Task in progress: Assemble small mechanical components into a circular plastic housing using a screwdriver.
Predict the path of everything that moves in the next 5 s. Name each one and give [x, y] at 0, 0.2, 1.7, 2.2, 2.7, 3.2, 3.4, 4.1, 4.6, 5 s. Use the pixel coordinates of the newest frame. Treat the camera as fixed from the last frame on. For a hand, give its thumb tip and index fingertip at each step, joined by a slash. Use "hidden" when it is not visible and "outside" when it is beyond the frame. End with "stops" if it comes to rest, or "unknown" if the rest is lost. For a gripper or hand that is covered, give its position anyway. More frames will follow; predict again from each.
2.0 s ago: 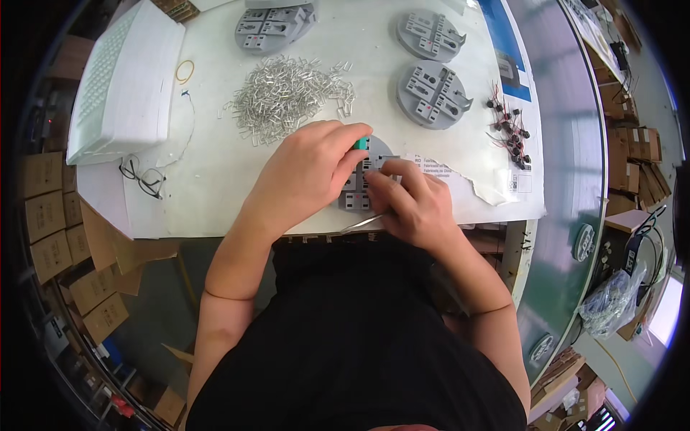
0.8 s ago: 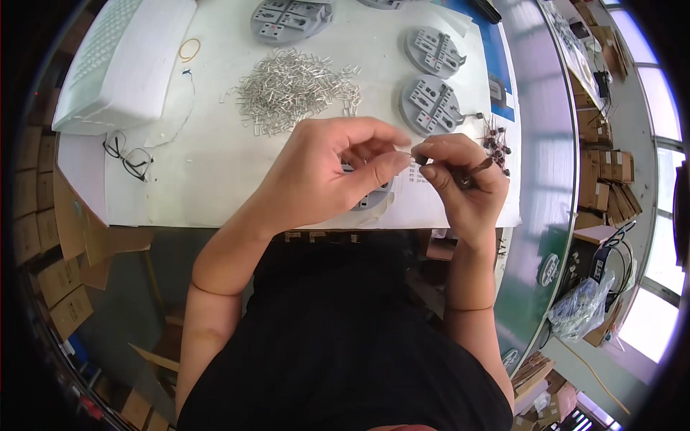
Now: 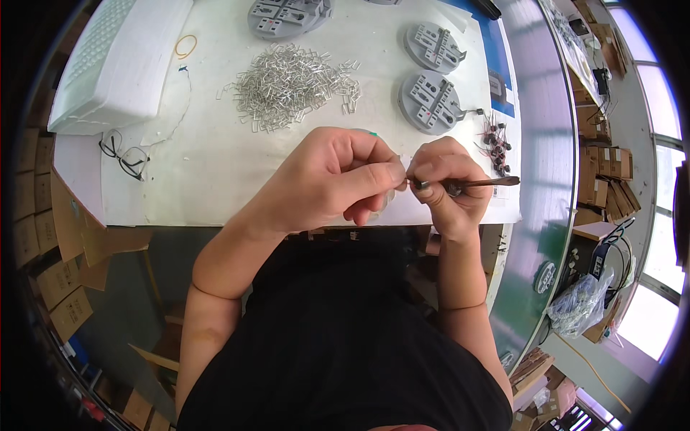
flat screwdriver: [474, 183] [470, 170] [370, 186] [375, 197] [377, 203] [375, 205] [371, 207] [381, 202] [482, 197] [449, 151]
round gray plastic housing: [379, 201] [379, 201] [359, 168] stops
small black component with wires: [416, 182] [415, 165] [374, 176] [372, 179] [372, 181] [375, 180] [375, 181] [376, 181] [384, 182] [365, 165]
left hand: [399, 181]/[396, 186] [398, 174]/[393, 170] [353, 173]/[345, 173] [351, 172]/[340, 175] [344, 206]/[344, 144] [342, 208]/[344, 140] [340, 208]/[345, 136] [355, 204]/[364, 146] [364, 185]/[371, 174] [362, 191]/[375, 132]
right hand: [408, 190]/[417, 171] [403, 178]/[414, 159] [398, 187]/[388, 182] [400, 197]/[383, 188] [400, 202]/[382, 185] [401, 200]/[389, 183] [398, 203]/[387, 189] [395, 198]/[391, 189] [464, 169]/[433, 195] [443, 141]/[402, 167]

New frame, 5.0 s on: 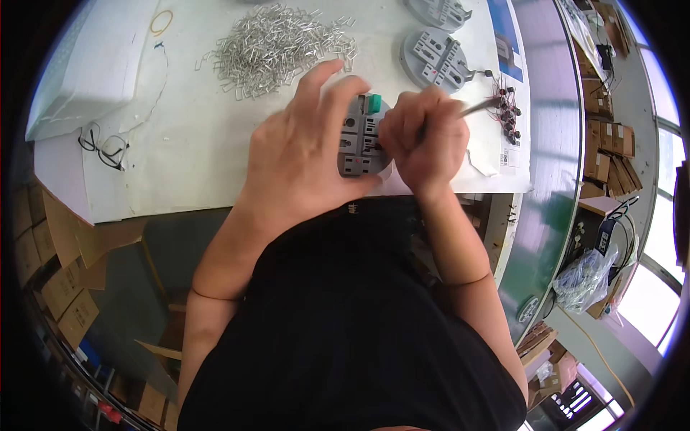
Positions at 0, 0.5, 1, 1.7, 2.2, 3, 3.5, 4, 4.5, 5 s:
flat screwdriver: [466, 112] [432, 128] [407, 141] [393, 147] [391, 147] [389, 145] [391, 150] [408, 151] [443, 97] [464, 63]
round gray plastic housing: [361, 135] [375, 125] [396, 133] [396, 135] [395, 135] [395, 138] [397, 141] [406, 133] [562, 127] [575, 148]
small green plastic piece: [374, 103] [317, 118] hidden hidden hidden hidden hidden hidden hidden hidden
small black component with wires: [367, 130] [334, 104] [359, 129] [359, 132] [358, 132] [360, 130] [362, 132] hidden hidden hidden
left hand: [364, 159]/[377, 91] [369, 176]/[379, 101] [376, 182]/[371, 82] [369, 185]/[374, 88] [369, 185]/[375, 88] [373, 187]/[377, 87] [374, 190]/[379, 90] [342, 147]/[344, 104] [296, 138]/[301, 125] [323, 142]/[324, 113]
right hand: [460, 100]/[410, 130] [457, 143]/[449, 106] [440, 167]/[416, 132] [425, 166]/[398, 140] [430, 171]/[398, 142] [428, 169]/[408, 148] [435, 170]/[412, 144] [404, 182]/[419, 156] [568, 126]/[567, 135] [453, 71]/[462, 77]

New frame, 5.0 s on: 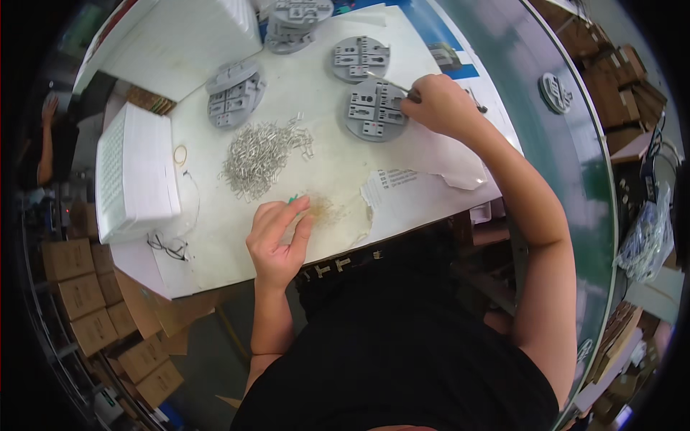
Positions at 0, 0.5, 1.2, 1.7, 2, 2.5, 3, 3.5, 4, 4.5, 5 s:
flat screwdriver: [410, 94] [316, 108] [343, 86] [349, 138] [350, 152] [372, 204] [363, 211] [429, 79] [388, 189] [401, 184] [407, 193]
round gray plastic housing: [376, 110] [337, 204] [333, 195] [332, 196] [335, 196] [330, 198] [340, 199] stops
small green plastic piece: [293, 200] [309, 175] [309, 176] [309, 175] [309, 177] [319, 175] [330, 172] stops
small black component with wires: [432, 92] [432, 92] [432, 92] [432, 92] [432, 92] [432, 92] [432, 92] [430, 90] [351, 173] [362, 197] [365, 194]
left hand: [313, 216]/[302, 196] [356, 232]/[324, 169] [355, 226]/[323, 171] [354, 225]/[321, 172] [355, 227]/[321, 172] [335, 214]/[310, 173] [332, 182]/[329, 168] [340, 182]/[333, 159] [345, 196]/[331, 162] [334, 207]/[337, 204] [336, 211]/[330, 208]
right hand: [401, 108]/[417, 106] [326, 113]/[327, 106] [339, 111]/[347, 106] [343, 157]/[353, 151] [352, 165]/[355, 154] [368, 183]/[354, 172] [365, 192]/[350, 177] [439, 94]/[433, 81] [355, 175]/[347, 163] [365, 201]/[360, 186] [370, 202]/[369, 188]

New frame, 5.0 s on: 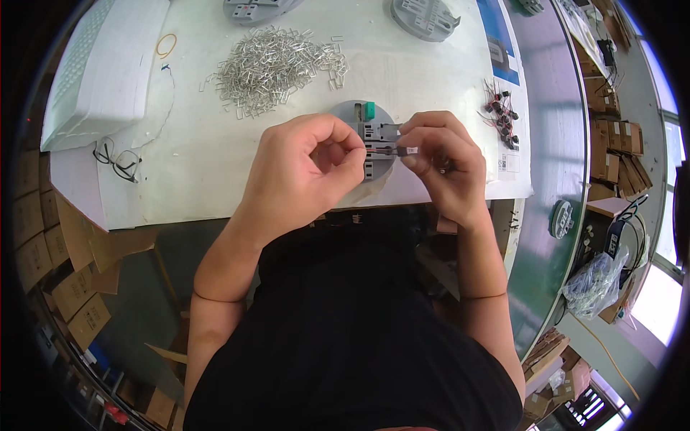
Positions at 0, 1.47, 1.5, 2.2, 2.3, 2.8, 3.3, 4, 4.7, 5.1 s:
flat screwdriver: [445, 166] [457, 115] [473, 114] [399, 163] [395, 166] [389, 158] [391, 157] [385, 157] [408, 167] [439, 220]
round gray plastic housing: [367, 140] [370, 147] [374, 145] [378, 161] [382, 158] [385, 151] [386, 153] [383, 152] [382, 155] [434, 133]
small black component with wires: [402, 151] [383, 153] [383, 153] [354, 145] [362, 143] [360, 142] [360, 143] [358, 145] hidden hidden
left hand: [360, 158]/[353, 152] [370, 175]/[386, 90] [373, 177]/[387, 92] [366, 195]/[366, 110] [373, 207]/[387, 109] [376, 197]/[368, 109] [377, 198]/[369, 112] [378, 199]/[369, 114] [344, 178]/[351, 119] [364, 156]/[381, 120]
right hand: [399, 160]/[404, 145] [471, 112]/[425, 130] [499, 106]/[445, 121] [409, 169]/[428, 177] [405, 175]/[427, 183] [403, 167]/[421, 174] [401, 165]/[421, 173] [405, 164]/[424, 175] [398, 192]/[407, 168] [444, 166]/[450, 142]

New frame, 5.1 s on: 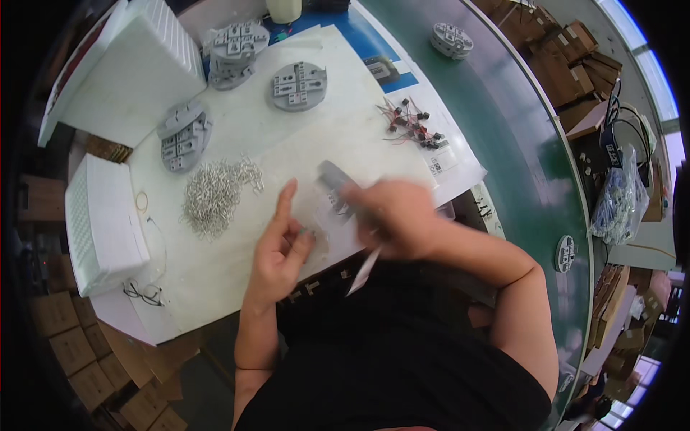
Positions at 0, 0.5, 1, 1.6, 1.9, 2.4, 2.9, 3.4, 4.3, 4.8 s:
flat screwdriver: [372, 259] [535, 73] hidden hidden hidden [327, 148] [248, 121] [309, 144] [329, 199] [332, 222]
round gray plastic housing: [340, 189] [529, 117] stops
round gray plastic housing: [453, 38] [453, 38] [407, 32] [357, 49] [361, 50] [289, 230] [290, 231] [293, 225] [298, 226] [302, 226]
round gray plastic housing: [447, 48] [447, 48] [406, 45] [353, 64] stops
small green plastic piece: hidden hidden hidden [271, 229] [273, 227] [279, 207] [275, 209] [275, 205] [274, 206] [291, 202]
left hand: [302, 232]/[300, 199] [267, 240]/[265, 228] [281, 238]/[278, 229] [282, 242]/[276, 231] [286, 241]/[278, 230] [319, 250]/[279, 202] [319, 255]/[278, 207] [323, 251]/[277, 202] [319, 254]/[276, 202] [291, 212]/[284, 193]
right hand: [362, 210]/[343, 194] [529, 72]/[532, 72] [404, 59]/[410, 20] [381, 55]/[401, 62] [386, 46]/[399, 53] [319, 173]/[331, 165] [260, 133]/[260, 123] [304, 179]/[316, 176] [318, 206]/[304, 195] [324, 204]/[316, 199]

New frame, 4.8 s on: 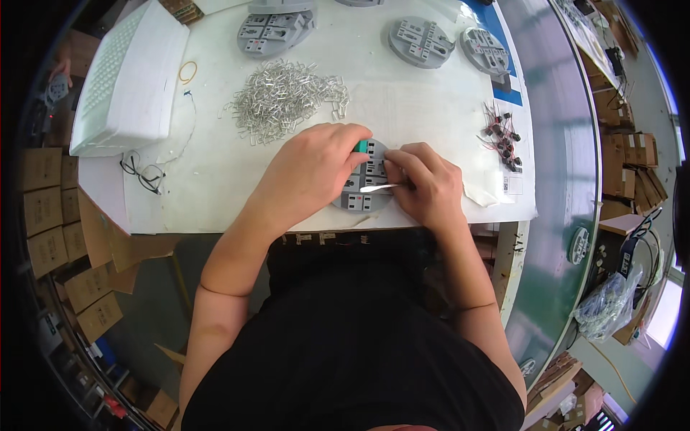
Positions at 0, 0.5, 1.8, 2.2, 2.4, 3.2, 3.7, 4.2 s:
flat screwdriver: [392, 185] [382, 183] [437, 173] [439, 190] [434, 193] [406, 201] [459, 160] [413, 177]
small green plastic piece: [362, 145] [365, 149] [377, 138] stops
small black component with wires: hidden hidden [393, 162] [404, 171] [396, 175] [390, 174] stops
left hand: [360, 156]/[364, 133] [361, 157]/[365, 140] [380, 161]/[381, 162] [381, 176]/[377, 165] [381, 182]/[376, 170] [376, 201]/[376, 172] stops
right hand: [391, 164]/[390, 155] [389, 166]/[390, 155] [400, 162]/[398, 144] [403, 178]/[403, 163] [400, 182]/[400, 166] [402, 180]/[407, 185] [438, 144]/[412, 172] [404, 184]/[399, 171]

